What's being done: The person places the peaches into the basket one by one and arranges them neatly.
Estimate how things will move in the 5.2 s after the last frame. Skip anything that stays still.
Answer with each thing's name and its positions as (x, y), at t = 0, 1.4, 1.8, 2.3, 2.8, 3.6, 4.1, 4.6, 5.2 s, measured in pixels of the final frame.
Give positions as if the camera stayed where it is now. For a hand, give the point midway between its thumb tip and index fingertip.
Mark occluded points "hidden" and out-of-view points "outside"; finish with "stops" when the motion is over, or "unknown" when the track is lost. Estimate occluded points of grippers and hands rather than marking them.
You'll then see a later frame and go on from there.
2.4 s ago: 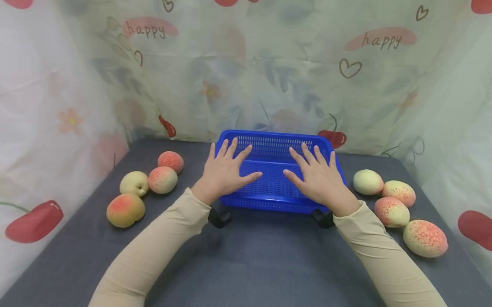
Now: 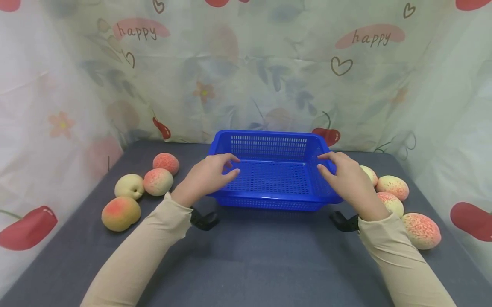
left hand: (240, 167) (181, 150) (170, 154) (163, 160) (164, 166) (170, 178) stops
right hand: (315, 161) (329, 170) stops

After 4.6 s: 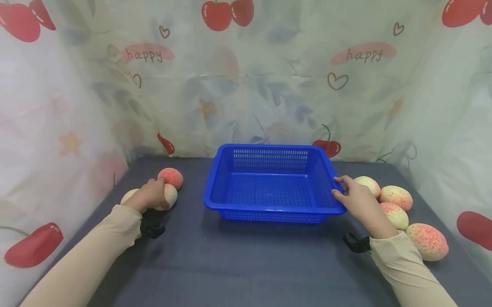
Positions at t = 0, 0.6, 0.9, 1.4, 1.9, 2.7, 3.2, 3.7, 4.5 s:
cream and pink peach: (163, 197) (164, 197) (165, 196) (165, 190) (168, 178) (191, 155) (214, 148) (231, 151) (241, 160)
left hand: (171, 193) (171, 192) (172, 190) (171, 184) (174, 172) (193, 151) (215, 144) (233, 148) (243, 158)

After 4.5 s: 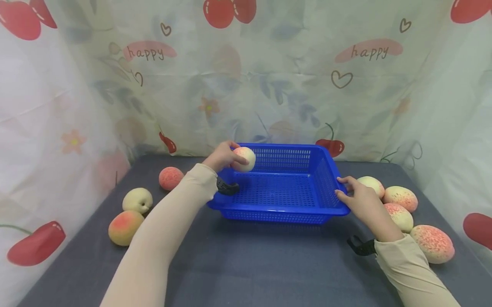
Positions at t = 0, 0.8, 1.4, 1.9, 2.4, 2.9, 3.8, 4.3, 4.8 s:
cream and pink peach: (243, 159) (247, 170) (247, 172) (246, 172) (245, 173) (243, 172) stops
left hand: (245, 157) (249, 168) (249, 170) (250, 170) (249, 170) (247, 166) (218, 136) (189, 135) (176, 146)

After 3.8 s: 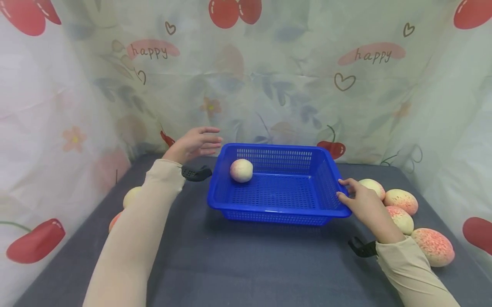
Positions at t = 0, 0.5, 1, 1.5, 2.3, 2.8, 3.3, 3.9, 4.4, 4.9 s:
red speckled peach: (172, 178) (172, 178) (172, 178) (172, 178) (172, 178) (173, 177) (173, 177) (176, 169) (191, 152) (214, 143)
left hand: (221, 136) (191, 134) (178, 145) (175, 155) (178, 167) (179, 170) (179, 171) (182, 160) (196, 144) (218, 136)

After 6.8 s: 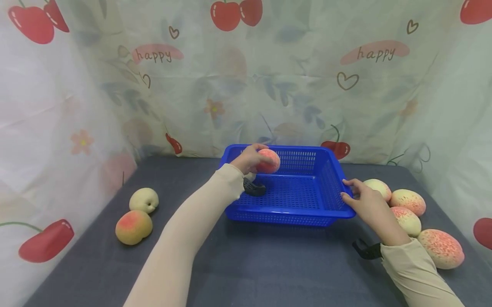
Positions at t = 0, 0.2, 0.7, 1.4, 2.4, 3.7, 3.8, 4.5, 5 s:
red speckled peach: (268, 161) (269, 163) (270, 170) (272, 175) (270, 179) stops
left hand: (270, 156) (271, 158) (273, 164) (276, 171) (275, 176) (266, 150) (261, 146) (221, 134) (191, 137)

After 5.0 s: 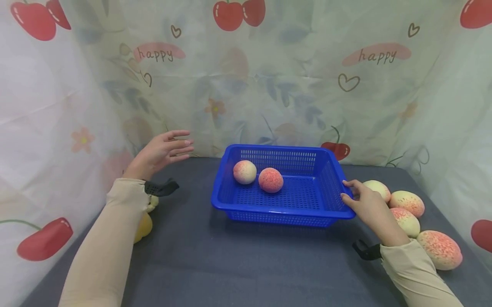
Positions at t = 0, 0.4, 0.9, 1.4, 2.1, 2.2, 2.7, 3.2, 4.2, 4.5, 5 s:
pale yellow dimpled peach: (146, 201) (146, 201) (146, 201) (146, 201) (144, 200) (144, 200) (145, 200) (145, 199) (165, 166) (179, 157) (208, 146)
left hand: (192, 137) (170, 147) (154, 161) (150, 175) (153, 188) (153, 189) (154, 191) (154, 191) (170, 157) (183, 147) (210, 137)

